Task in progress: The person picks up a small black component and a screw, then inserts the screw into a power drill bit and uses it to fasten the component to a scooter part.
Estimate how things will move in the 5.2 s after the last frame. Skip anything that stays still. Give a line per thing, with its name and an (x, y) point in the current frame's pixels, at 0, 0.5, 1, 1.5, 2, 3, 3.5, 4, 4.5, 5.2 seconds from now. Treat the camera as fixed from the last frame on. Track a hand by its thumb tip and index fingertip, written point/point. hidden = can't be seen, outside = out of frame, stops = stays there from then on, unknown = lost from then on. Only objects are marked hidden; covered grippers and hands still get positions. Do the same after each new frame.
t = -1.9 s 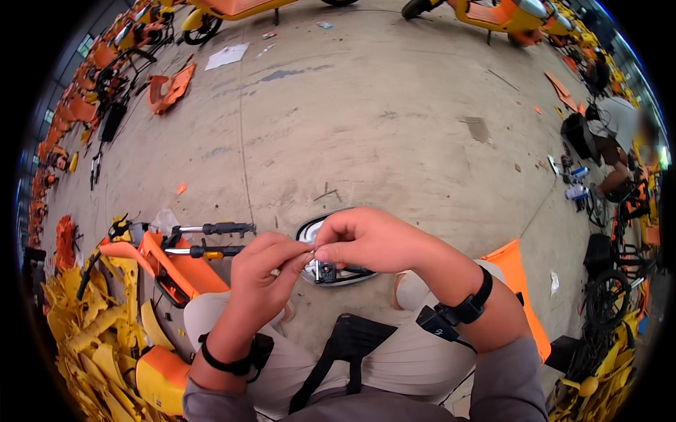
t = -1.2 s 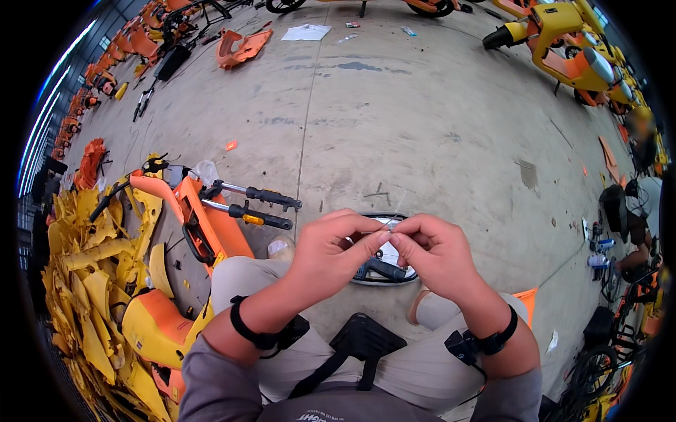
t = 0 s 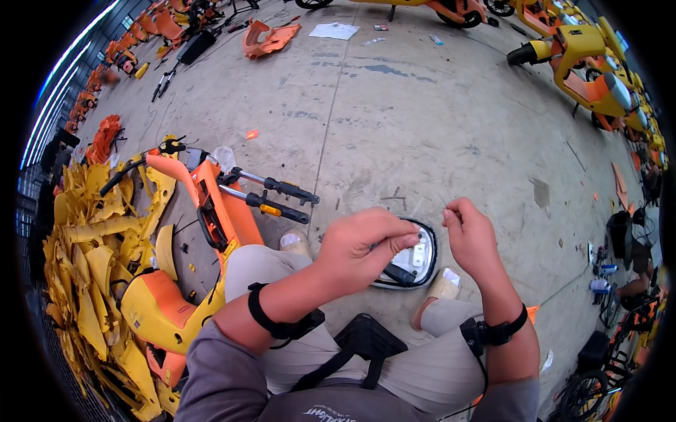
small thin wire piece: (420, 234) (401, 214) (377, 195) (378, 194) (390, 203) (412, 234) (411, 240) (418, 245) (413, 248) (396, 234)
left hand: (409, 241)/(411, 230) (395, 221)/(393, 212) (370, 196)/(368, 189) (372, 199)/(370, 196) (386, 209)/(384, 204) (405, 236)/(401, 231) (406, 247)/(399, 244) (407, 251)/(408, 242) (403, 253)/(404, 244) (385, 239)/(384, 236)
right hand: (450, 212)/(451, 211) (445, 209)/(443, 207) (450, 187)/(453, 187) (462, 172)/(461, 171) (439, 202)/(439, 199) (423, 235)/(421, 229) (448, 225)/(443, 221) (432, 252)/(431, 247) (424, 255)/(426, 249) (406, 240)/(410, 237)

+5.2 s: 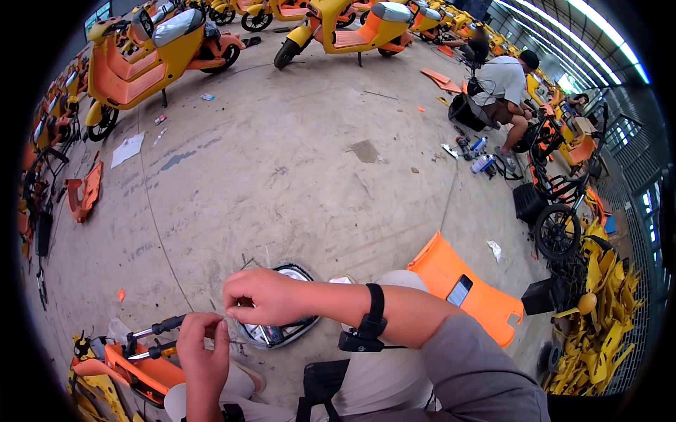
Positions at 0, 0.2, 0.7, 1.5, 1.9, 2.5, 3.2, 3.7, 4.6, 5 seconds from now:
blue cordless power drill: (274, 333) (274, 333) (274, 333) (274, 333) (274, 333) (274, 333) hidden hidden (286, 209) (284, 228)
small thin wire piece: (225, 316) (220, 315) (216, 316) (227, 321) (233, 316) (188, 308) hidden hidden (202, 295) (240, 295)
left hand: (223, 326)/(219, 324) (218, 324)/(214, 321) (210, 323)/(202, 318) (220, 330)/(224, 325) (230, 323)/(233, 322) (187, 312)/(194, 311) (156, 310)/(163, 305) (186, 291)/(194, 289) (194, 297)/(202, 293) (232, 297)/(241, 298)
right hand: (235, 315)/(237, 309) (229, 315)/(231, 310) (223, 310)/(226, 314) (241, 315)/(242, 318) (242, 316)/(243, 312) (230, 276)/(234, 254) (308, 318)/(299, 302) (300, 326)/(294, 314) (273, 220)/(271, 208) (280, 263)/(265, 249)

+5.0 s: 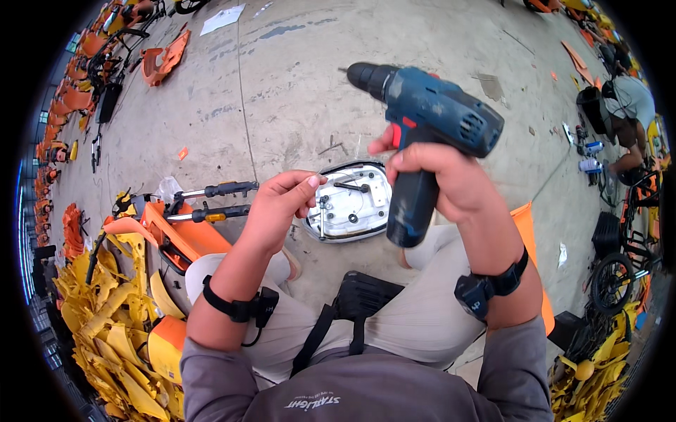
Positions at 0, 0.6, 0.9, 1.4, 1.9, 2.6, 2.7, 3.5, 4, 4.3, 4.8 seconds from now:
blue cordless power drill: (428, 121) (401, 223) (384, 242) (378, 256) (379, 260) (377, 265) (376, 266) (386, 258) (392, 262) (383, 264) (382, 264)
small thin wire piece: (324, 178) (266, 173) (246, 178) (240, 185) (240, 186) (238, 188) (236, 188) (244, 191) stops
left hand: (315, 178)/(323, 182) (257, 186)/(274, 176) (241, 189)/(258, 173) (233, 196)/(253, 178) (235, 200)/(254, 181) (233, 205)/(251, 184) (232, 205)/(250, 183) (238, 207)/(248, 196) (244, 205)/(257, 198) stops
right hand: (400, 160)/(384, 136) (384, 279)/(367, 259) (370, 259)/(343, 234) (354, 235)/(346, 245) (361, 272)/(347, 248) (359, 274)/(341, 248) (359, 276)/(341, 247) (356, 248)/(349, 245) (365, 268)/(354, 249) (363, 274)/(350, 249) (362, 274)/(349, 250)

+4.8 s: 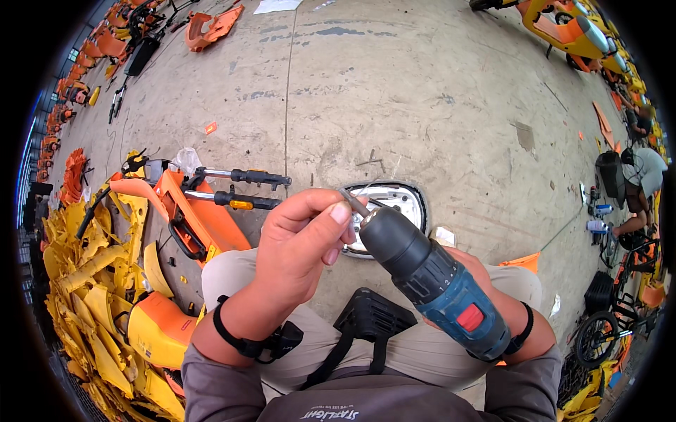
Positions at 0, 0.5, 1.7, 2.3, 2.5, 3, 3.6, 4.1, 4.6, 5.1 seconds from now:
blue cordless power drill: (444, 292) (442, 283) (479, 169) (481, 173) (481, 173) (487, 174) (490, 178) (481, 178) (420, 235) (383, 243)
left hand: (339, 208)/(353, 203) (339, 205)/(357, 195) (375, 187)/(379, 186) (392, 207)/(389, 207) (385, 202)/(381, 200) (367, 190)/(356, 183) (331, 150)/(331, 129) (336, 166)/(343, 149) (328, 180)/(332, 162) (296, 168)/(299, 153)
right hand: (420, 299)/(411, 274) (416, 290)/(410, 267) (464, 161)/(462, 161) (467, 163)/(464, 164) (469, 161)/(467, 163) (475, 162)/(473, 162) (477, 167)/(475, 167) (463, 178)/(461, 177) (406, 248)/(407, 242) (370, 239)/(371, 245)

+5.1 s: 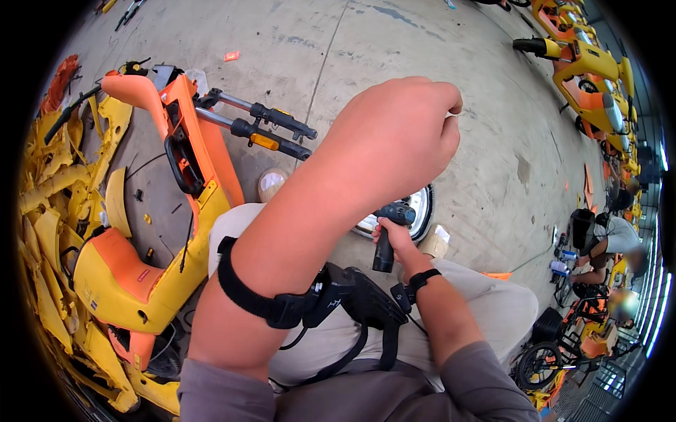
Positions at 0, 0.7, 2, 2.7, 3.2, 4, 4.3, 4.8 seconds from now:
blue cordless power drill: (391, 227) (388, 258) hidden (382, 246) (388, 253) (387, 222) (425, 215) (471, 261)
left hand: (450, 121)/(445, 108) (431, 137)/(425, 123) (419, 155)/(416, 148) (416, 150)/(406, 143) (411, 149)/(399, 143) (400, 151)/(393, 140) (400, 158)/(399, 134) (417, 262)/(419, 241)
right hand: (379, 219)/(377, 226) (384, 222)/(382, 227) (379, 212)/(378, 215) (373, 216)/(373, 217) (372, 224)/(372, 220) (373, 223)/(375, 219) (414, 227)/(409, 217) (459, 287)/(447, 266)

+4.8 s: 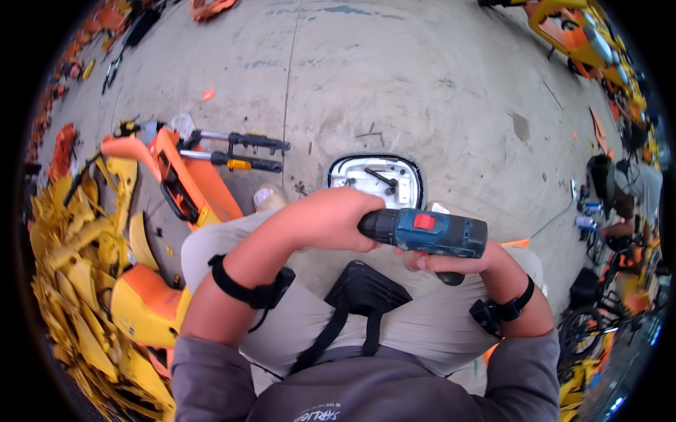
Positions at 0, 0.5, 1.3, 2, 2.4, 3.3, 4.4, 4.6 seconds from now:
blue cordless power drill: (431, 234) (418, 198) (404, 224) (410, 218) (406, 248) (418, 222) stops
left hand: (368, 244)/(370, 224) (360, 178)/(370, 159) (367, 217)/(377, 200) (371, 210)/(377, 189) (371, 233)/(383, 216) (375, 191)/(390, 175) (382, 206)/(392, 186) (379, 203)/(392, 185)
right hand: (423, 264)/(403, 243) (410, 219)/(379, 201) (405, 247)/(396, 171) (406, 242)/(406, 164) (422, 251)/(398, 179) (403, 240)/(381, 235) (408, 250)/(412, 177) (409, 247)/(406, 180)

